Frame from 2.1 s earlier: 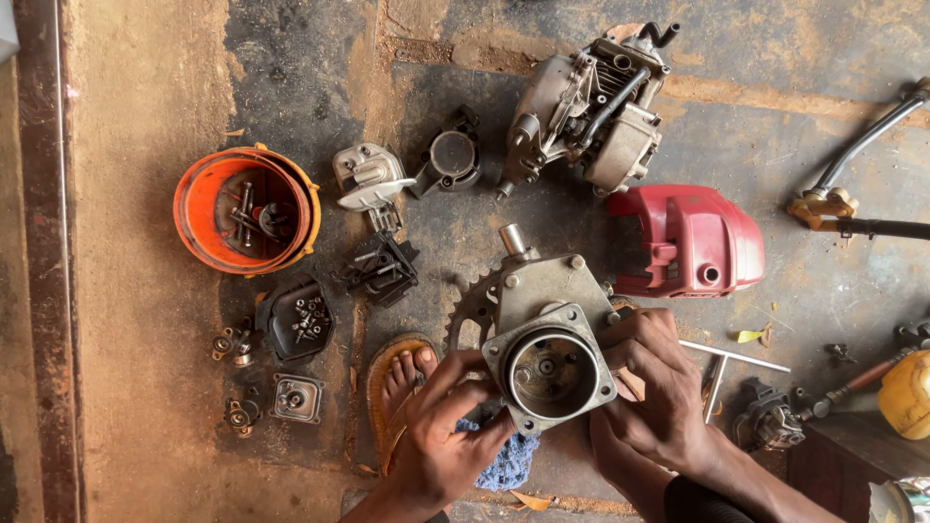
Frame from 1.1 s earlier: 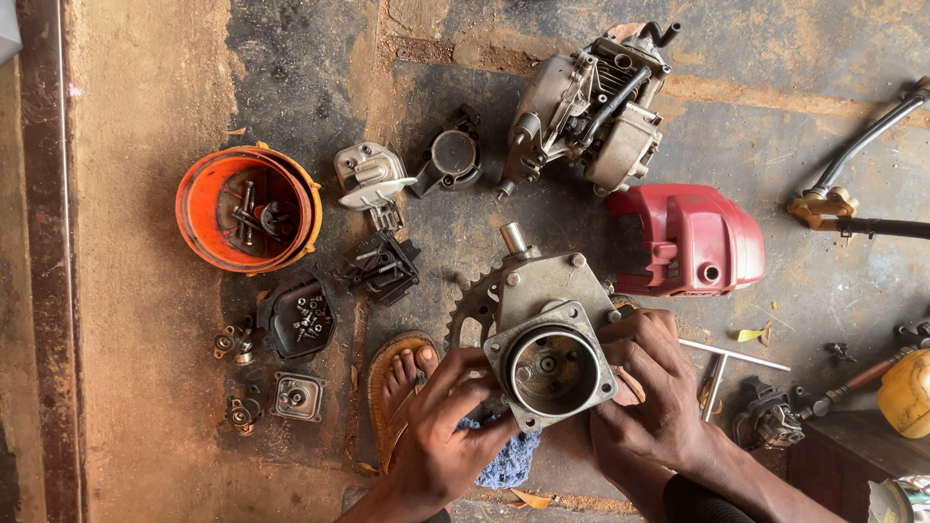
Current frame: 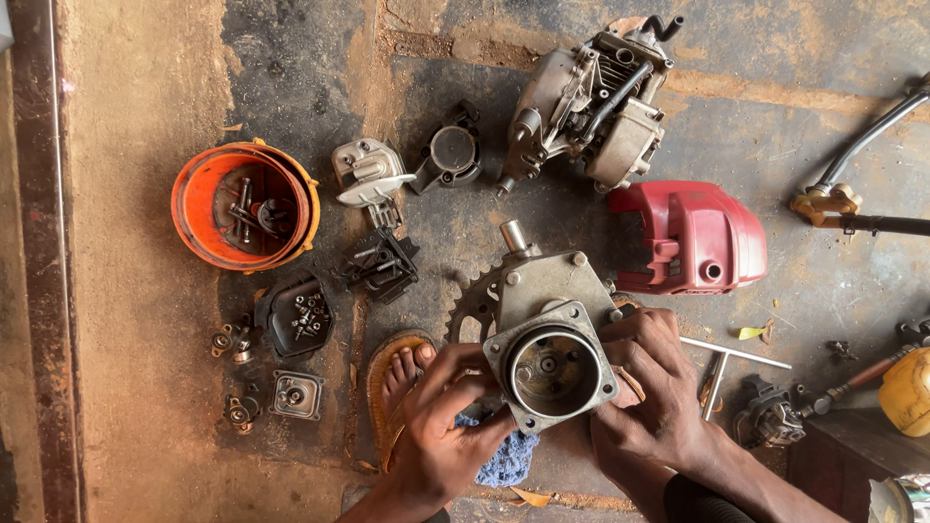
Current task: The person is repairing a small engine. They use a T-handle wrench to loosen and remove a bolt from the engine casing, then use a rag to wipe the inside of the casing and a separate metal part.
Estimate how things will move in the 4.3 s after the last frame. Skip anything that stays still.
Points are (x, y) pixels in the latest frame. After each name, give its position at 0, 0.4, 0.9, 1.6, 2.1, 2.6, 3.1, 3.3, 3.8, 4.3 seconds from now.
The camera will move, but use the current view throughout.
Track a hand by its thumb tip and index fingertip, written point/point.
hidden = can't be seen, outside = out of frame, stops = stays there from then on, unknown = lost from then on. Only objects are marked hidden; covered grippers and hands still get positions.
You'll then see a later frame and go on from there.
left hand: (528, 396)/(502, 389) (523, 419)/(505, 405) (526, 403)/(504, 400) (527, 405)/(507, 396) (529, 415)/(510, 399) (535, 411)/(511, 390) (517, 407)/(501, 405) (510, 414)/(495, 412) (521, 418)/(508, 402) (523, 407)/(505, 376)
right hand: (583, 392)/(595, 354) (582, 389)/(596, 353) (589, 395)/(595, 349) (594, 391)/(593, 356) (590, 376)/(601, 362) (596, 387)/(594, 349) (601, 376)/(602, 361) (601, 377)/(604, 365) (604, 382)/(609, 364) (564, 412)/(542, 362)

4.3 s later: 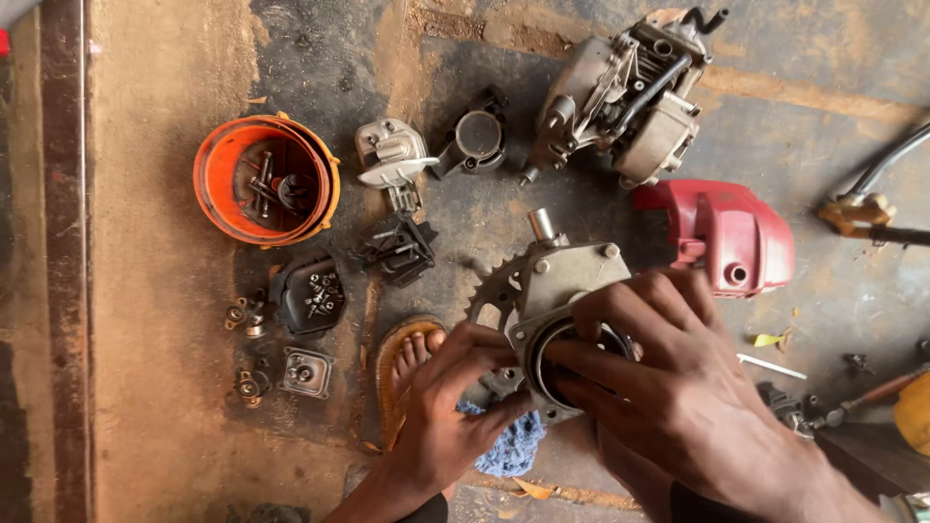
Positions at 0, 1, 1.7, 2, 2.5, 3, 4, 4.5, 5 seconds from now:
grey metal gearbox casing with round clutch drum: (575, 320) (573, 321) (566, 320) (560, 332) (569, 338) (578, 331) (569, 339) (575, 332) (581, 332)
left hand: (534, 396)/(517, 365) (517, 390)/(502, 372) (497, 366)/(482, 345) (502, 367)/(503, 339) (521, 364)/(523, 335) (536, 366)/(543, 335) (531, 376)/(533, 331) (531, 365)/(536, 334) (534, 374)/(549, 329)
right hand: (579, 402)/(559, 351) (579, 405)/(564, 363) (603, 396)/(606, 361) (747, 320)/(755, 304) (733, 307)/(741, 298) (733, 319)/(748, 301) (684, 368)/(695, 348) (678, 381)/(681, 350) (677, 382)/(676, 349)

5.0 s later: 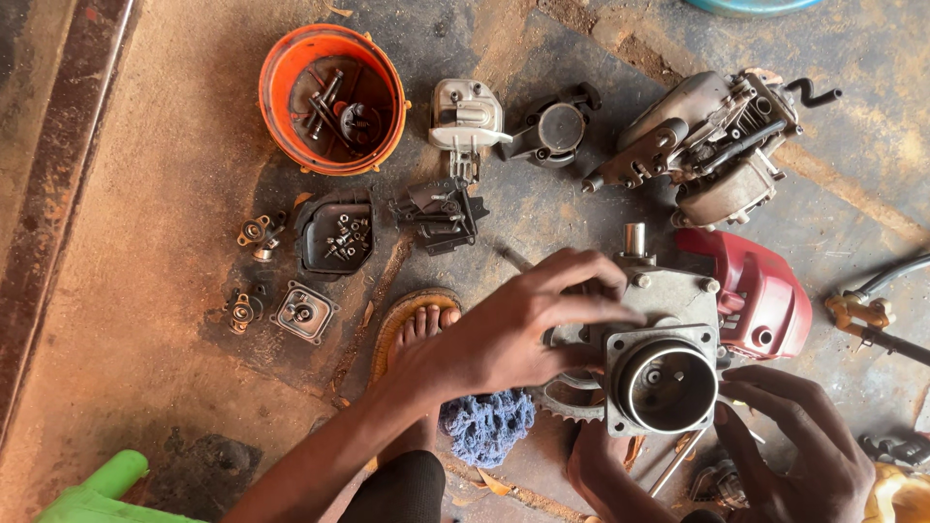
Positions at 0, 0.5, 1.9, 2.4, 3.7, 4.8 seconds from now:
grey metal gearbox casing with round clutch drum: (663, 340) (664, 339) (656, 337) (657, 339) (650, 342) (644, 345)
small steel spanner: hidden hidden (695, 449) (695, 449) (656, 456) (871, 379)
left hand: (594, 368)/(634, 329) (599, 368)/(636, 323) (591, 348)/(621, 325) (592, 356)/(623, 331) (589, 344)/(604, 321) (578, 354)/(602, 324)
right hand: (714, 411)/(729, 381) (710, 416)/(719, 378) (728, 398)/(739, 370) (727, 400)/(740, 373) (653, 421)/(658, 419) (908, 374)/outside

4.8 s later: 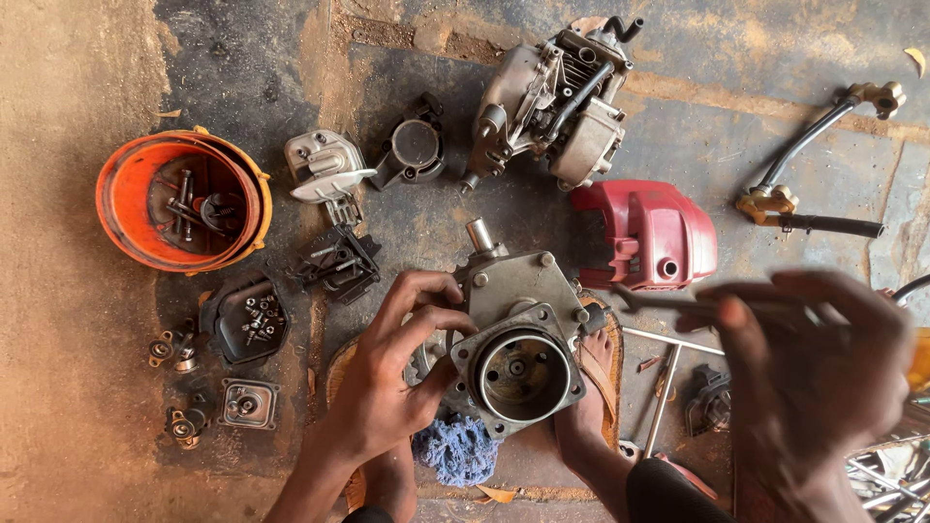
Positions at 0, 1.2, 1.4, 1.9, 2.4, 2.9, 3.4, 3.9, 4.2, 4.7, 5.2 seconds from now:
grey metal gearbox casing with round clutch drum: (516, 336) (521, 329) (521, 330) (516, 330) (518, 326) (518, 326) (529, 329) (524, 324) stops
small steel spanner: (697, 307) (637, 306) (633, 313) (629, 331) (625, 316) (643, 302) hidden hidden hidden (623, 359) (623, 359)
left hand: (461, 364)/(467, 330) (454, 369)/(467, 329) (464, 353)/(468, 325) (463, 371)/(466, 318) (462, 346)/(475, 316) (458, 342)/(479, 313) (453, 345)/(483, 326) (462, 338)/(488, 318) (473, 340)/(476, 315) (471, 337)/(473, 311) (486, 342)/(491, 306)
right hand: (724, 292)/(787, 271) (630, 301)/(663, 290) (630, 307)/(674, 309) (639, 331)/(672, 349) (633, 313)/(664, 323) (656, 290)/(705, 284) (692, 354)/(693, 324) (645, 383)/(642, 353) (639, 374)/(645, 346) (662, 366)/(666, 335) (658, 372)/(683, 352)

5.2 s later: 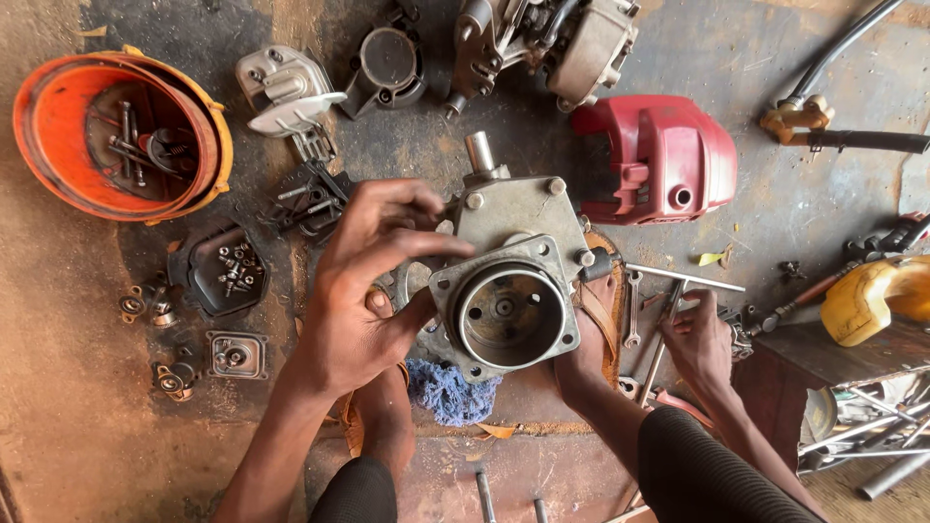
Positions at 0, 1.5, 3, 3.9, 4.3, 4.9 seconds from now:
grey metal gearbox casing with round clutch drum: (510, 267) (493, 258) (482, 277) (512, 288) (513, 300) (506, 277)
steel T-handle wrench: (660, 346) (777, 483) (829, 508) hidden hidden hidden
left hand: (463, 296)/(465, 255) (440, 277)/(442, 241) (518, 385)/(498, 237) (466, 340)/(573, 251) (473, 336)/(575, 247) (504, 327)/(543, 233)
right hand: (659, 320)/(686, 298) (551, 283)/(563, 258) (557, 282)/(548, 265) unknown

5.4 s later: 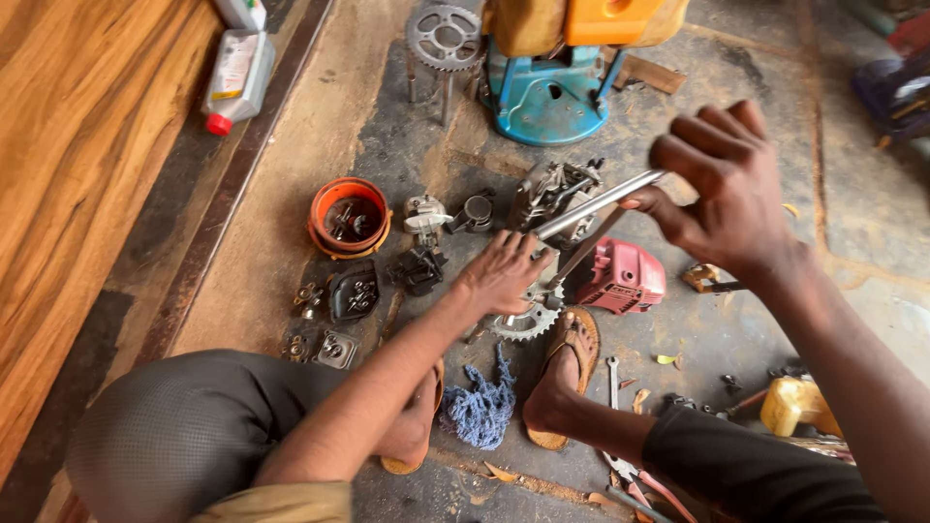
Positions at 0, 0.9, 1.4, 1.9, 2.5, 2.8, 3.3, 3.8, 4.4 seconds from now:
grey metal gearbox casing with round clutch drum: (523, 285) (524, 281) (527, 277) (530, 280) (515, 267) (522, 255) (517, 258) (533, 256) (531, 259)
steel T-handle wrench: (589, 241) (611, 241) (611, 238) (609, 242) (663, 202) (652, 199) (654, 196) (659, 199) (650, 199)
left hand: (523, 298)/(551, 247) (519, 300)/(544, 242) (519, 264)/(531, 243) (522, 289)/(539, 235) (508, 290)/(534, 242) (515, 283)/(530, 217) (514, 271)/(478, 228) (530, 271)/(531, 226) (513, 277)/(527, 220)
right hand: (624, 193)/(670, 181) (636, 199)/(639, 173) (635, 188)/(667, 197) (654, 179)/(651, 148) (696, 128)/(714, 144) (680, 141)/(696, 158) (691, 140)/(708, 152) (693, 137)/(708, 153) (679, 146)/(694, 157)

